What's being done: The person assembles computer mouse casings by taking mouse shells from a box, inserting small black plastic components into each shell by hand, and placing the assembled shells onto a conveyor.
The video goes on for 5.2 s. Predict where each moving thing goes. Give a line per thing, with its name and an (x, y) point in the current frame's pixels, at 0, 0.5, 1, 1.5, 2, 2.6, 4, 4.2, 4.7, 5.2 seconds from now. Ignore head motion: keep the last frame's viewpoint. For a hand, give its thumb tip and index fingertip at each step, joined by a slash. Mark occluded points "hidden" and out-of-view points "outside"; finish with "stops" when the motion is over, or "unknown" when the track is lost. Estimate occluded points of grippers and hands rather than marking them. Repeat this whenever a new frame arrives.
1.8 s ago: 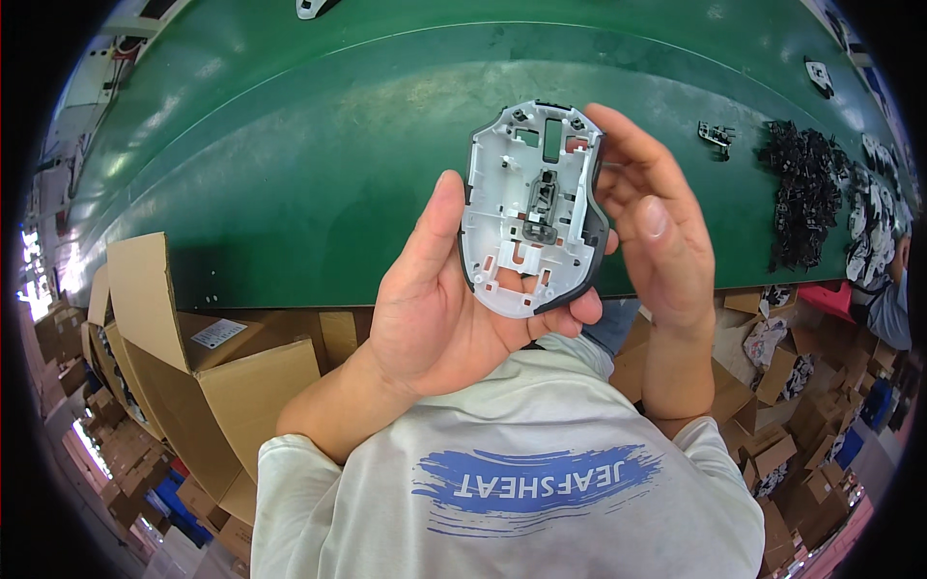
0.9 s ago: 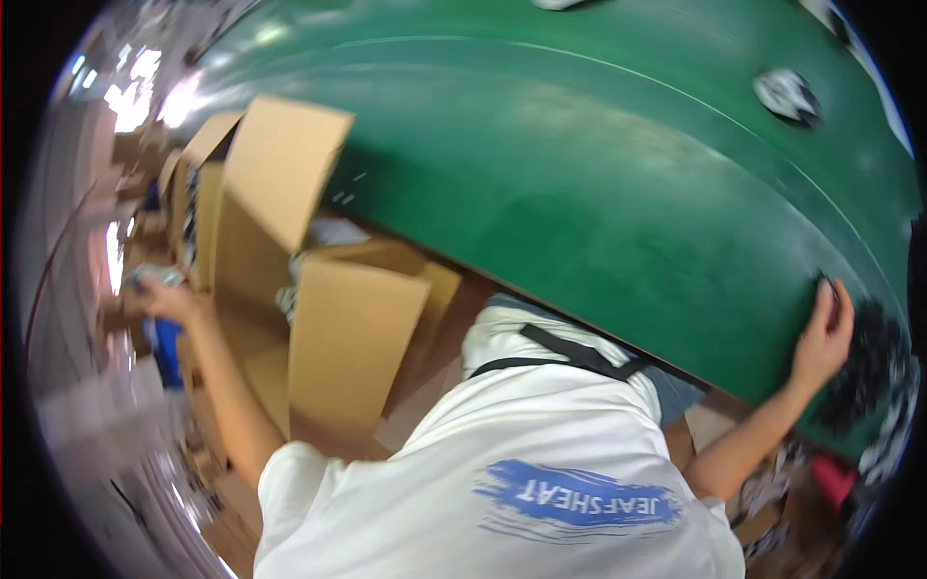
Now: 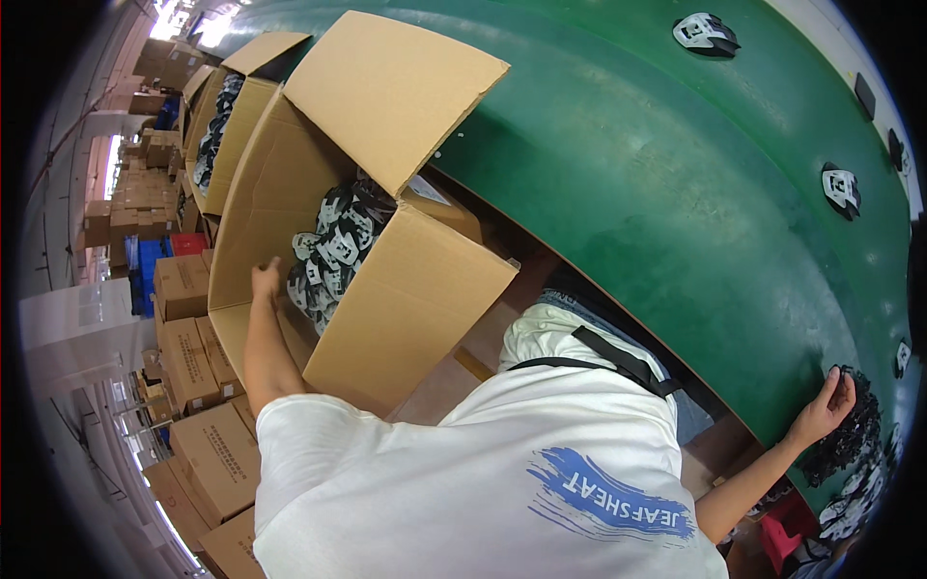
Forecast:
black and white mouse shell: (705, 35) (705, 35) (683, 20) (772, 110) (765, 303) (764, 331) (759, 361) (756, 371) (760, 354) (751, 337)
small black plastic component: (839, 375) (831, 374) (830, 367) (812, 379) (819, 385) (798, 351) (788, 372) (787, 380) (783, 364) (769, 342)
left hand: (276, 255)/(262, 262) (613, 0)/outside (686, 29)/outside (778, 105)/(750, 67) (761, 261)/(781, 290) (752, 295)/(786, 320) (758, 320)/(782, 347) (759, 330)/(776, 351) (744, 365)/(762, 331) (732, 341)/(753, 305)
right hand: (835, 375)/(842, 373) (821, 376)/(831, 380) (821, 366)/(835, 364) (808, 381)/(821, 373) (810, 392)/(818, 385) (775, 349)/(790, 352) (759, 383)/(779, 373) (764, 389)/(790, 373) (778, 374)/(810, 345) (748, 358)/(798, 327)

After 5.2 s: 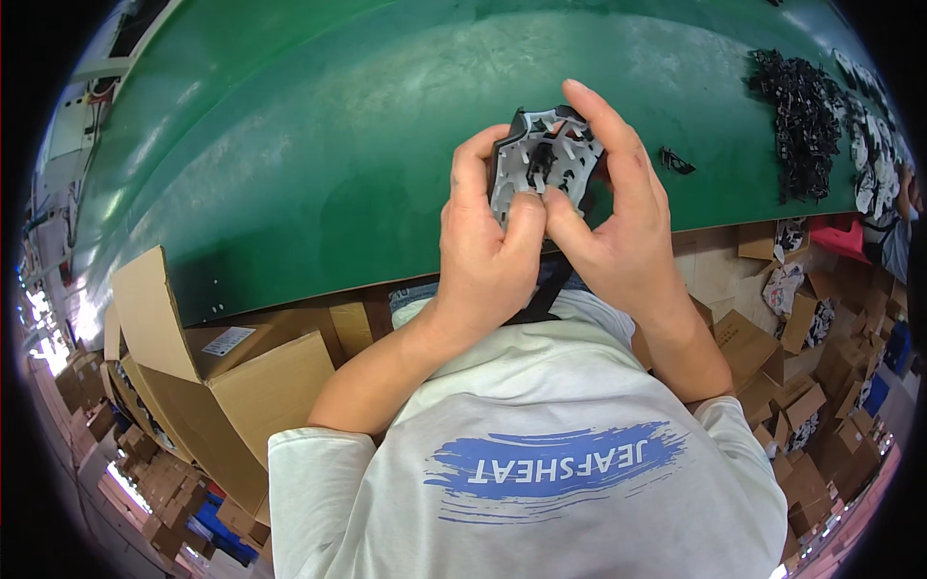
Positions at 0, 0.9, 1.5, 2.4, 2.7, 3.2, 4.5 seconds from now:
black and white mouse shell: (545, 164) (521, 217) (144, 464) hidden hidden hidden hidden
black and white mouse shell: outside outside outside outside outside outside (524, 189)
small black plastic component: (540, 161) (524, 211) hidden hidden hidden hidden hidden
small black plastic component: (675, 161) (674, 137) (673, 124) (676, 133) (664, 142) (675, 185) (529, 175)
left hand: (525, 193)/(510, 133) (507, 236)/(497, 166) (138, 475)/(132, 451) (164, 443)/(160, 439) outside outside (416, 131)/(543, 108)
right hand: (564, 189)/(571, 95) (609, 240)/(619, 114) (671, 125)/(672, 104) (676, 135)/(677, 124) (668, 142)/(676, 137) (680, 195)/(683, 185) (559, 185)/(568, 176)

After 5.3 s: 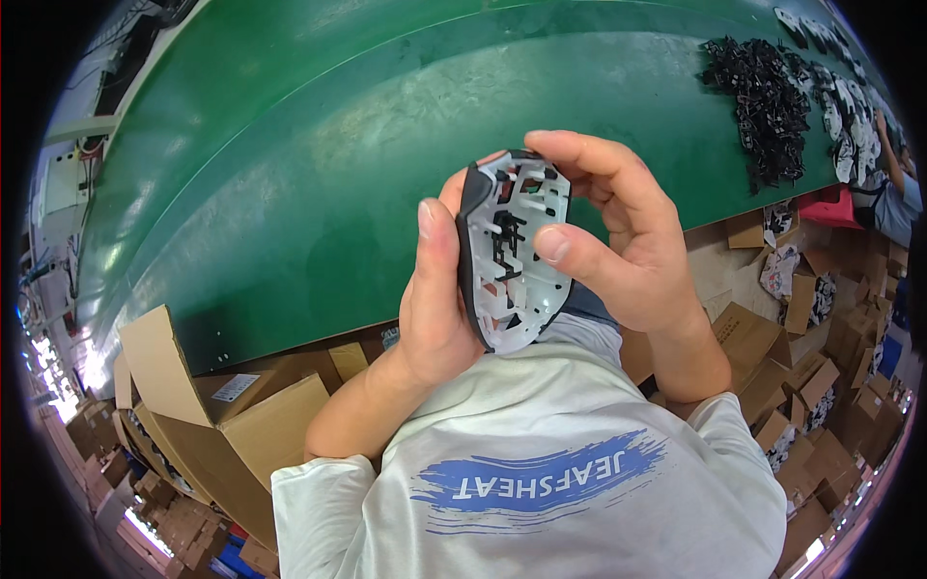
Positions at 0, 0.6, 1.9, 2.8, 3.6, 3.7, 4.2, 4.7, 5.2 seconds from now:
black and white mouse shell: (513, 249) (516, 235) (496, 216) (491, 225) (443, 194) (434, 194) (381, 202) (228, 290) (236, 467)
small black plastic component: (507, 242) (511, 229) (493, 208) (488, 213) (440, 185) (437, 182) hidden hidden hidden
bunch of black plastic components: hidden hidden hidden hidden (731, 139) (720, 130) (624, 66) (585, 60) (597, 65)
left hand: (406, 194)/(517, 161) (495, 274)/(485, 186) (470, 238)/(455, 186) (463, 230)/(470, 172) (392, 199)/(428, 155) (394, 211)/(416, 155) (427, 242)/(297, 171) (282, 326)/(160, 286) (235, 459)/(230, 470)
right hand: (538, 240)/(533, 144) (532, 227)/(550, 158) (509, 232)/(516, 137) (503, 285)/(501, 129) (715, 140)/(772, 147) (693, 136)/(762, 135) (597, 131)/(648, 63) (601, 116)/(602, 79) (652, 108)/(658, 95)

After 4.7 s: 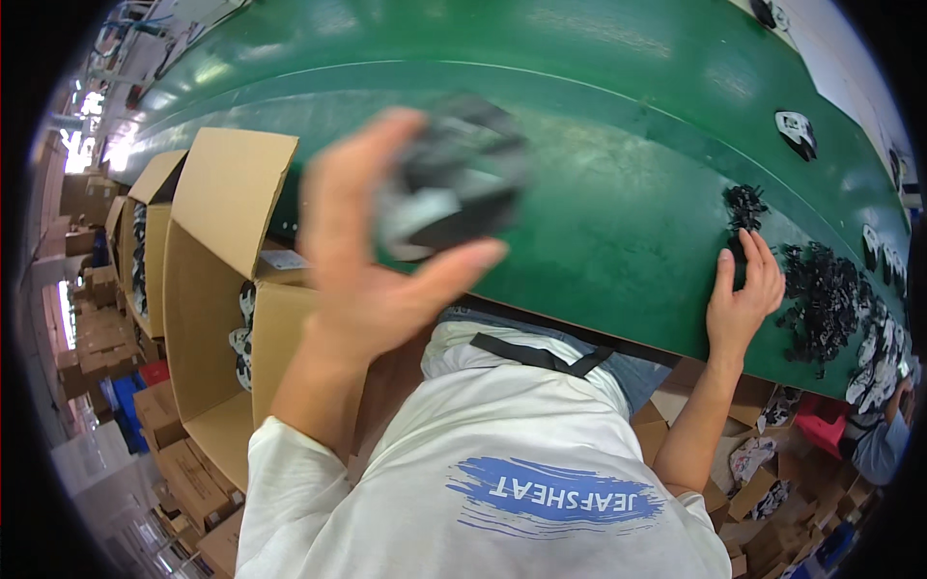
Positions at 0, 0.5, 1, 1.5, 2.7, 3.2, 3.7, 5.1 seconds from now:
black and white mouse shell: (452, 177) (207, 322) hidden hidden hidden hidden hidden hidden
black and white mouse shell: (795, 133) (795, 133) (795, 133) (795, 133) (645, 133) (641, 137) (636, 141) (670, 238)
small black plastic component: hidden hidden hidden hidden (639, 252) (652, 280) (640, 267) (671, 245)
left hand: (470, 242)/(406, 115) (214, 315)/(198, 320) (231, 286)/(220, 287) outside (595, 98)/(663, 106) (577, 99)/(643, 91) (556, 107)/(644, 94) (618, 192)/(694, 199)
right hand: (728, 255)/(745, 231) (763, 272)/(772, 265) (744, 286)/(753, 273) (667, 259)/(672, 246) (639, 263)/(650, 231) (641, 295)/(660, 277) (637, 283)/(657, 264) (679, 252)/(698, 253)

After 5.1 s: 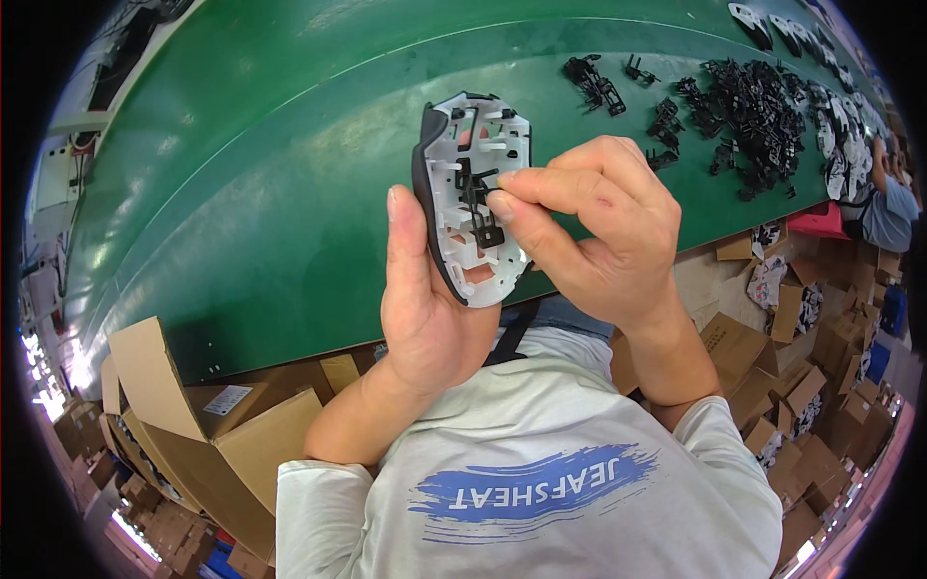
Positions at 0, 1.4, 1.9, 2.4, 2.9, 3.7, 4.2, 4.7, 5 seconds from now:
black and white mouse shell: (472, 197) (533, 226) (542, 234) (554, 231) (548, 242) (533, 242) (519, 228) (508, 212) (518, 222)
small black plastic component: (479, 204) (525, 213) (532, 217) (535, 219) (533, 235) (519, 231) (520, 216) (504, 200) (509, 209)
left hand: (370, 200)/(472, 131) (447, 206)/(521, 157) (485, 217)/(528, 167) (473, 213)/(539, 163) (472, 227)/(533, 172) (446, 227)/(513, 163) (503, 253)/(495, 180) (481, 232)/(456, 163) (493, 239)/(474, 170)
right hand: (502, 200)/(517, 192) (541, 210)/(550, 199) (556, 226)/(557, 209) (561, 252)/(565, 206) (562, 252)/(564, 205) (566, 233)/(596, 138) (559, 232)/(570, 143) (529, 238)/(560, 142) (533, 242)/(548, 144)

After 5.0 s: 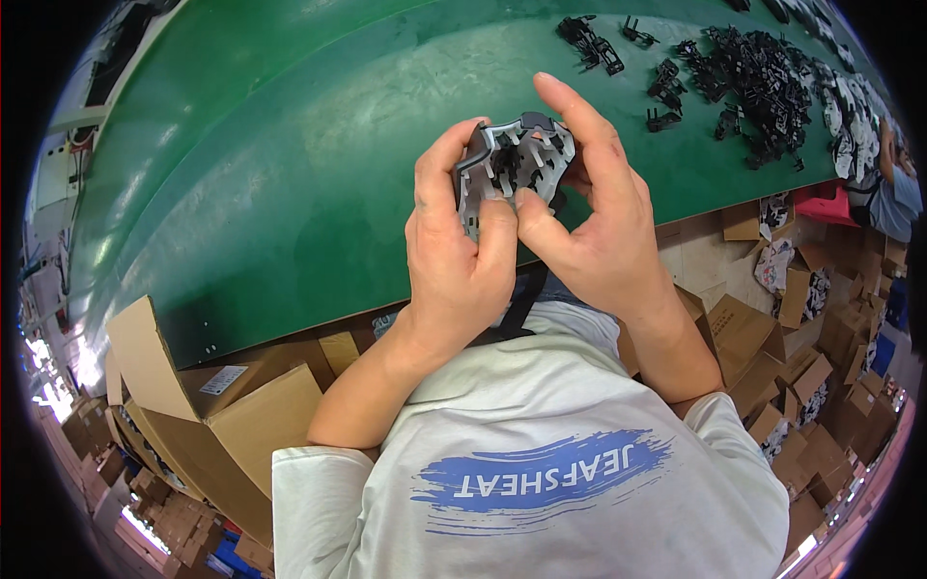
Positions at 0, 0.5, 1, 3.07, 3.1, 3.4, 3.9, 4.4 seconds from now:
black and white mouse shell: (513, 169) (514, 174) (499, 184) hidden hidden hidden hidden hidden
black and white mouse shell: hidden hidden hidden outside outside outside outside (420, 158)
small black plastic component: (505, 162) (504, 170) (496, 179) hidden hidden hidden hidden hidden
small black plastic component: hidden hidden hidden (537, 100) (536, 103) (533, 100) (549, 98) (478, 156)
left hand: (490, 196)/(468, 123) (485, 195)/(474, 133) (487, 215)/(470, 143) (131, 96)/(123, 68) (210, 13)/outside outside outside (309, 139)/(421, 85)
right hand: (531, 198)/(543, 94) (524, 192)/(542, 99) (523, 208)/(520, 97) (562, 104)/(559, 92) (559, 105)/(557, 94) (552, 101)/(551, 89) (563, 102)/(565, 75) (509, 147)/(512, 100)

